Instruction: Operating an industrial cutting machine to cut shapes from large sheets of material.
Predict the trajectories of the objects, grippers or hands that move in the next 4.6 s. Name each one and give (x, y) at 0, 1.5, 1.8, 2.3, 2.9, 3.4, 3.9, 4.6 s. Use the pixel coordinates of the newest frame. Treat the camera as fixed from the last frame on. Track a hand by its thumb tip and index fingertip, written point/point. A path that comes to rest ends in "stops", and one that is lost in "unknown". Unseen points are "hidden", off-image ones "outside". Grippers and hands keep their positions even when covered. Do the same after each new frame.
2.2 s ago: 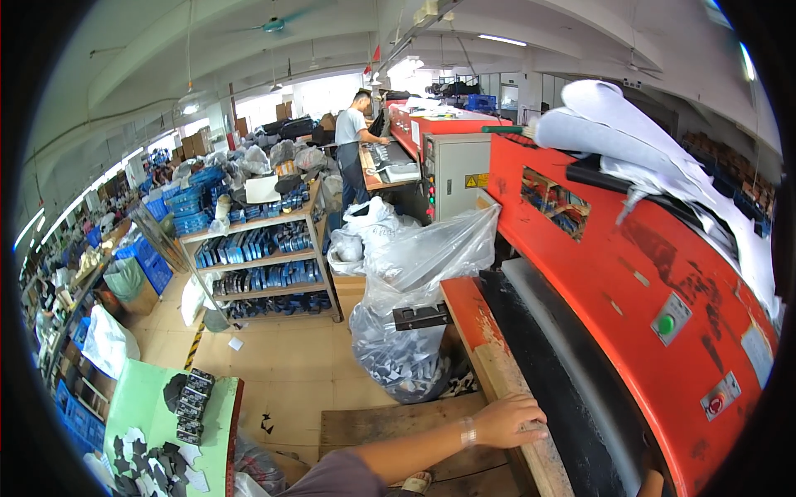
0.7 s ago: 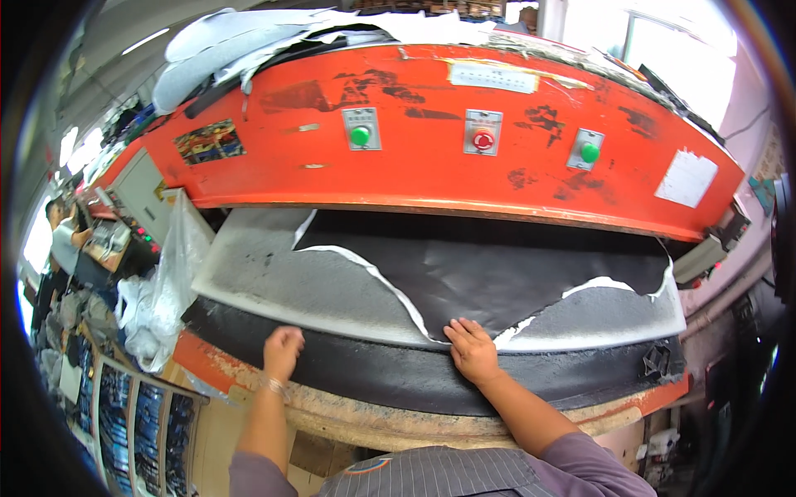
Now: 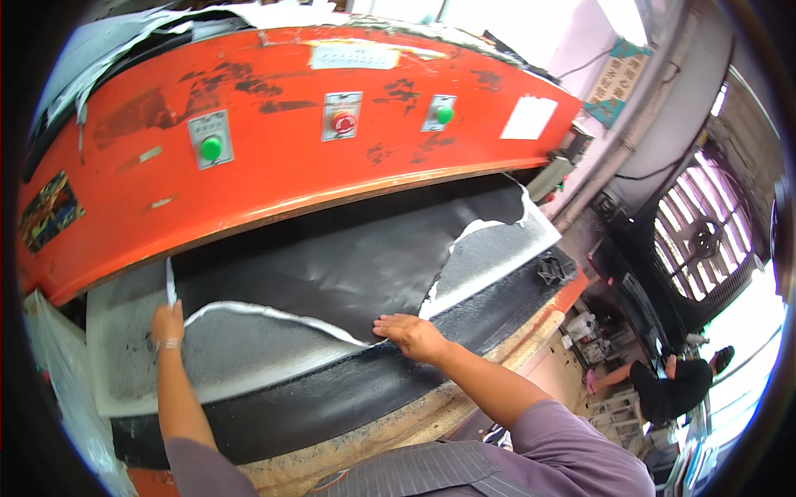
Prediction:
black leather sheet with white edges: (342, 263) (352, 299) (335, 298) (323, 311) (310, 302) (334, 287) stops
metal cutting die: (552, 268) (552, 268) (550, 265) (445, 316) (296, 326) (319, 307) (513, 306) (539, 282)
left hand: (178, 301)/(172, 315) (318, 391)/(320, 392) (321, 397)/(319, 403) (166, 361)/(149, 363) (166, 328)/(157, 331) (240, 340)/(222, 316) (213, 339)/(185, 336) (480, 216)/(463, 198)
right hand: (395, 337)/(379, 330) (530, 275)/(548, 266) (538, 277)/(545, 266) (464, 343)/(454, 293) (355, 313)/(332, 314) (334, 336)/(342, 317) (493, 332)/(495, 322) (539, 324)/(542, 312)

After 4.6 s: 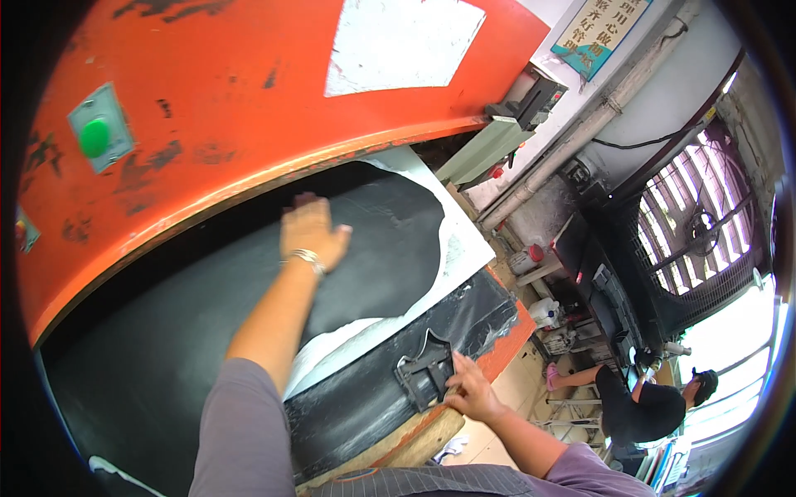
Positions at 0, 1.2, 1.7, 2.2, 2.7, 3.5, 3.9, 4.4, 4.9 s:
metal cutting die: (425, 372) (409, 386) (424, 257) (397, 235) (400, 232) (388, 238) (390, 239) (387, 240) (382, 243)
left hand: (344, 230)/(319, 200) (398, 294)/(386, 265) (414, 309)/(407, 277) (347, 352)/(321, 325) (350, 347)/(320, 320) (335, 352)/(313, 328) (331, 356)/(311, 332) (327, 358)/(307, 334) (384, 288)/(339, 243)
right hand: (443, 399)/(449, 383) (443, 394)/(436, 382) (451, 275)/(451, 262) (423, 249)/(423, 239) (426, 244)/(416, 223) (413, 254)/(407, 237) (412, 256)/(412, 242) (412, 254)/(407, 236) (413, 255)/(412, 229)

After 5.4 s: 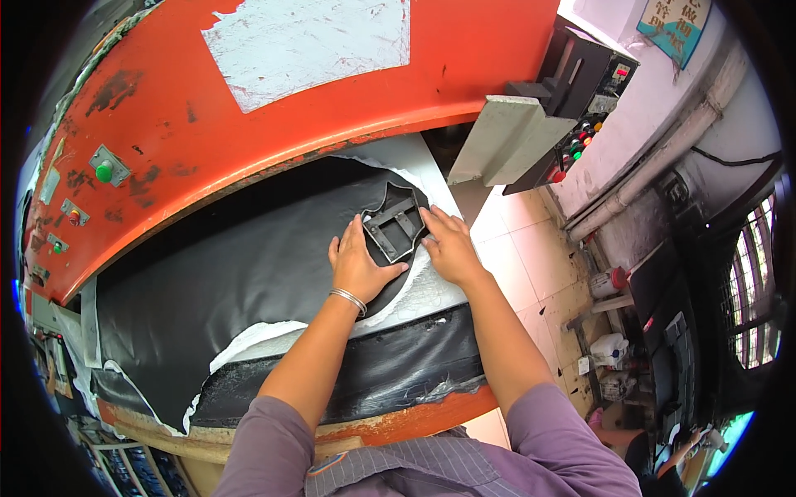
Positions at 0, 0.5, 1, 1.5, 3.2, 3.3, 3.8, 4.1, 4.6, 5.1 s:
black leather sheet with white edges: (236, 273) (236, 273) (236, 273) (223, 285) (104, 340) (104, 340) (104, 340) (104, 340) (104, 340) (171, 334)
large off-white cutting board: (261, 273) (261, 273) (261, 273) (248, 291) (158, 309) (158, 309) (158, 309) (158, 309) (158, 309) (213, 319)
left hand: (404, 268)/(355, 216) (401, 274)/(354, 218) (407, 270)/(358, 214) (403, 258)/(349, 205) (78, 273)/(59, 274) (56, 292)/(47, 297) (85, 314)/(78, 307) (221, 395)/(220, 382) (240, 401)/(233, 393) (270, 402)/(278, 411)
right hand: (425, 241)/(425, 209) (427, 243)/(428, 214) (430, 239)/(434, 208) (428, 233)/(442, 193) (149, 263)/(134, 233) (102, 257)/(97, 231) (173, 337)/(179, 320) (260, 419)/(264, 386) (270, 408)/(262, 387) (345, 276)/(405, 226)

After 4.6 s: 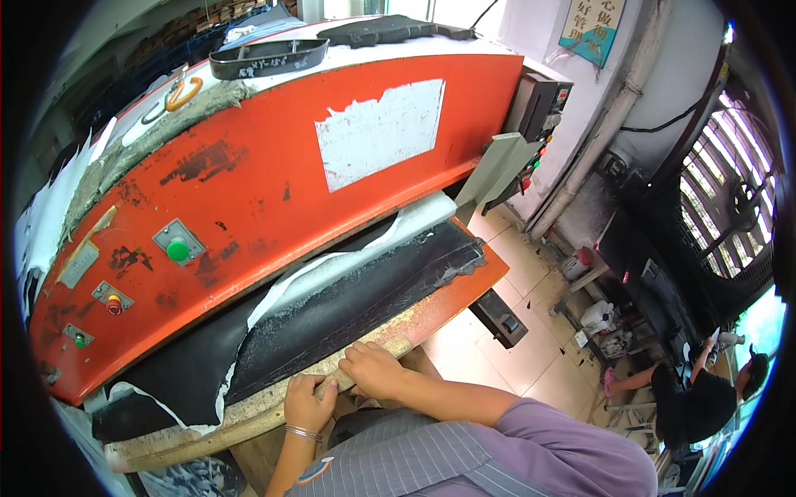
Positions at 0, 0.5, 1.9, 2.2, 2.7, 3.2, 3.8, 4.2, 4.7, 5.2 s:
black leather sheet with white edges: (199, 360) (279, 328) (281, 343) (281, 343) (281, 343) (281, 343) (281, 343) (281, 343) (265, 373) (286, 351)
metal cutting die: hidden (420, 223) (458, 336) (417, 362) (399, 392) (391, 270) (386, 268) (389, 274) (386, 265) hidden
large off-white cutting board: (230, 329) (292, 326) (304, 342) (304, 342) (304, 342) (304, 342) (304, 342) (304, 342) (285, 363) (266, 350)
small black leather cutout: hidden hidden hidden (416, 369) (392, 397) (407, 451) stops
left hand: (333, 385)/(323, 383) (366, 370)/(370, 381) (449, 325)/(440, 304) (388, 360)/(384, 346) (376, 391)/(384, 394) (300, 406)/(281, 401) (402, 308)/(352, 266) (400, 314)/(355, 269) (400, 304)/(347, 263) (97, 366)/(81, 376)
right hand: (356, 388)/(349, 369) (406, 259)/(430, 227) (471, 372)/(441, 320) (441, 396)/(409, 345) (439, 414)/(395, 376) (392, 294)/(393, 255) (423, 286)/(423, 244) (421, 289)/(423, 249) (422, 273)/(423, 235) (191, 320)/(195, 277)

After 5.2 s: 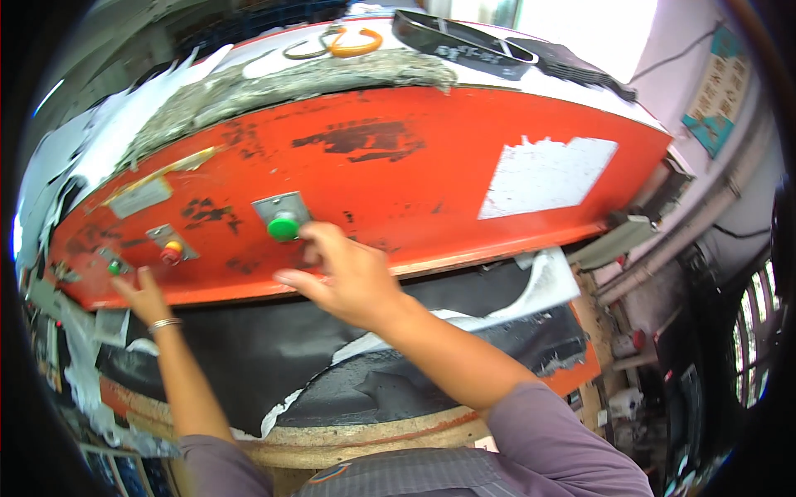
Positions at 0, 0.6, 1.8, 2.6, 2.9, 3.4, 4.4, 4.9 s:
metal cutting die: hidden hidden (492, 319) (515, 284) (510, 278) (509, 282) (510, 290) (513, 335)
left hand: (139, 272)/(115, 274) (327, 390)/(326, 384) (437, 385)/(431, 357) (441, 396)/(434, 367) unknown
right hand: (291, 277)/(313, 236) (355, 382)/(368, 363) (476, 307)/(469, 306) (535, 285)/(535, 290) (532, 278)/(533, 285) (529, 284)/(532, 276) (501, 285)/(488, 282) (529, 326)/(533, 324)

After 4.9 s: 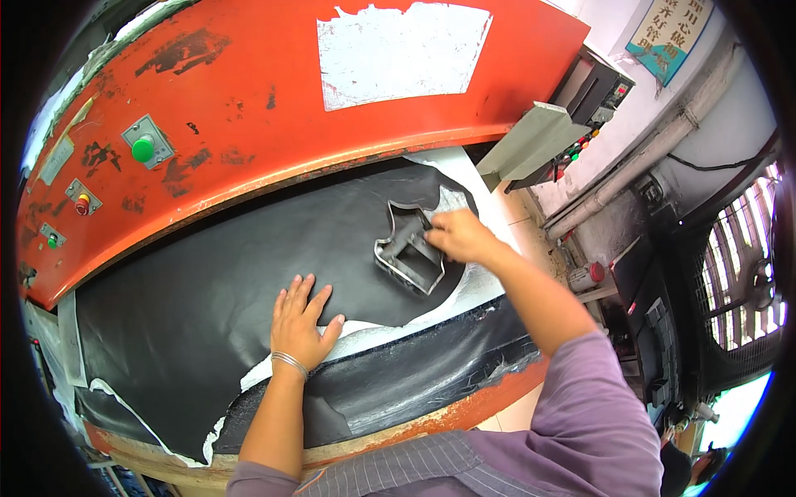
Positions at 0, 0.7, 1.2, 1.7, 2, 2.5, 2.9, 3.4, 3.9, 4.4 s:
black leather sheet with white edges: (236, 280) (236, 280) (236, 280) (236, 280) (236, 280) (236, 280) (236, 280) (236, 280) (232, 302) (185, 352)
metal cutting die: (410, 250) (422, 258) (427, 258) (432, 260) (434, 256) (411, 271) (424, 268) (425, 275) (417, 273) (410, 261)
large off-white cutting board: (261, 286) (261, 286) (261, 286) (261, 286) (261, 286) (261, 286) (261, 286) (261, 286) (258, 297) (216, 329)
left hand: (335, 321)/(324, 290) (423, 317)/(370, 257) (411, 320)/(368, 253) (403, 333)/(363, 261) (396, 331)/(361, 257) (367, 322)/(359, 273) (393, 324)/(354, 286) (370, 323)/(351, 296) (387, 308)/(363, 282) (83, 324)/(69, 324)
right hand: (427, 237)/(435, 236) (439, 302)/(453, 236) (434, 303)/(453, 237) (434, 307)/(454, 237) (442, 298)/(460, 231) (450, 283)/(442, 238) (449, 288)/(451, 237) (448, 284)/(449, 236) (452, 278)/(452, 228) (275, 341)/(273, 280)

